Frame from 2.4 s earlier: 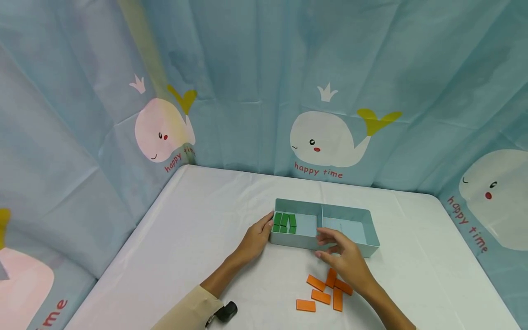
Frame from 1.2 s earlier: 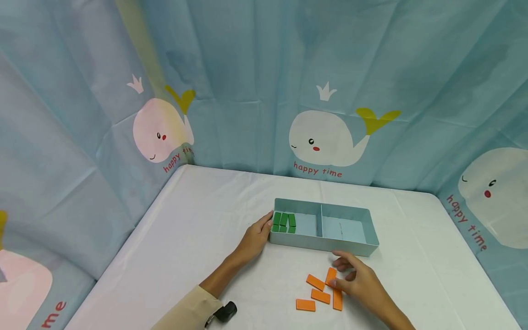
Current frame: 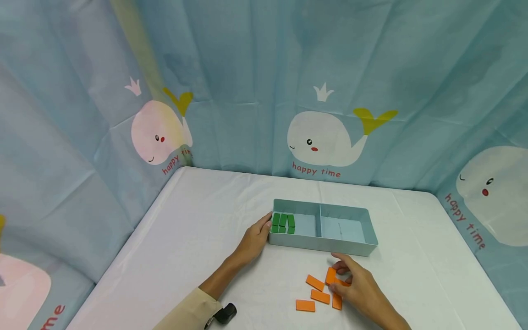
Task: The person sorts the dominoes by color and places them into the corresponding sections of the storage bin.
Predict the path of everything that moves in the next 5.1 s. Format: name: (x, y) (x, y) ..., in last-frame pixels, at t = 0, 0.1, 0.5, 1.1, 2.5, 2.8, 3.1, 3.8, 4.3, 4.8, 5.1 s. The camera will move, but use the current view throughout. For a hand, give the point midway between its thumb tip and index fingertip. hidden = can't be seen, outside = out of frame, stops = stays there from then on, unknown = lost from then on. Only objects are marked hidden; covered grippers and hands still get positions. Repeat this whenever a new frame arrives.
orange domino: (331, 277) (331, 276) (332, 269) (338, 250) (337, 223) (334, 221) (331, 220) (326, 222) stops
right hand: (325, 273) (325, 272) (329, 265) (338, 247) (336, 220) (333, 219) (328, 218) (322, 220) (320, 219) (323, 217) (326, 218)

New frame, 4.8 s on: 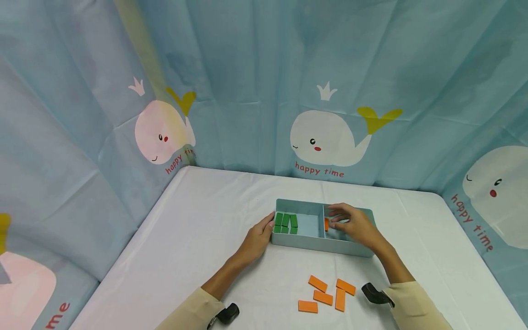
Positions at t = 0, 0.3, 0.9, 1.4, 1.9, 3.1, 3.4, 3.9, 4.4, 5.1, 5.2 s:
orange domino: (346, 287) (346, 287) (346, 287) (346, 287) (346, 287) (344, 282) (343, 280) (342, 271) (344, 260) (350, 240) (351, 239)
right hand: (326, 218) (329, 219) (335, 229) (337, 248) (335, 272) (336, 282) (335, 277) (337, 269) (340, 257) (348, 238) (349, 235)

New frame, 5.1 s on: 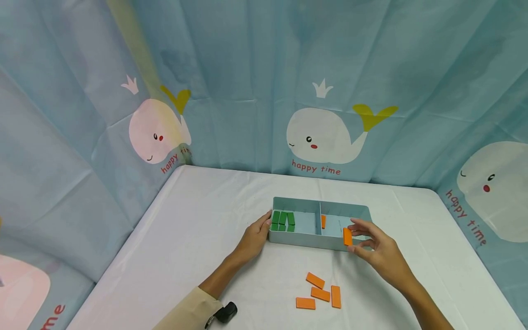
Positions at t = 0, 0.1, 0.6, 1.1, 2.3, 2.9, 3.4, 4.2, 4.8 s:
orange domino: (347, 237) (347, 236) (346, 227) (341, 223) (335, 222) (331, 223) stops
right hand: (345, 235) (346, 233) (345, 225) (340, 222) (331, 219) (330, 219) (334, 220) (341, 227) (347, 239)

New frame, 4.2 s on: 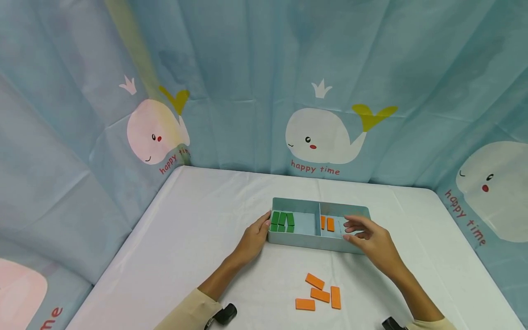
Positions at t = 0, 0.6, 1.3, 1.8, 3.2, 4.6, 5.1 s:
orange domino: (336, 297) (336, 297) (336, 297) (336, 297) (335, 295) (343, 252) (346, 240)
right hand: (341, 228) (347, 240) (339, 262) (332, 281) (328, 295) (339, 250) (342, 238)

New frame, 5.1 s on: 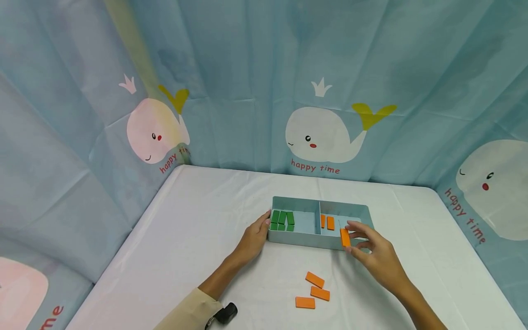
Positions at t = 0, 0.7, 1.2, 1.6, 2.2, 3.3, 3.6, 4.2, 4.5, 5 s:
orange domino: (346, 238) (349, 222) (348, 219) (345, 219) (343, 220) (339, 224) stops
right hand: (342, 237) (348, 222) (346, 218) (344, 217) (340, 216) (339, 217) (339, 219) (340, 224) (339, 232) (327, 250)

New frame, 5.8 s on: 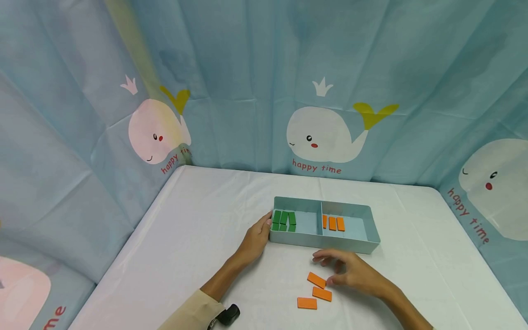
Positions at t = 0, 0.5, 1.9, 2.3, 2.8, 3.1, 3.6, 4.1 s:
orange domino: (317, 280) (317, 280) (321, 270) (324, 265) (329, 256) (331, 250) (339, 237) (341, 231)
right hand: (316, 272) (312, 279) (315, 271) (320, 264) (324, 256) (326, 249) (335, 236) (338, 229)

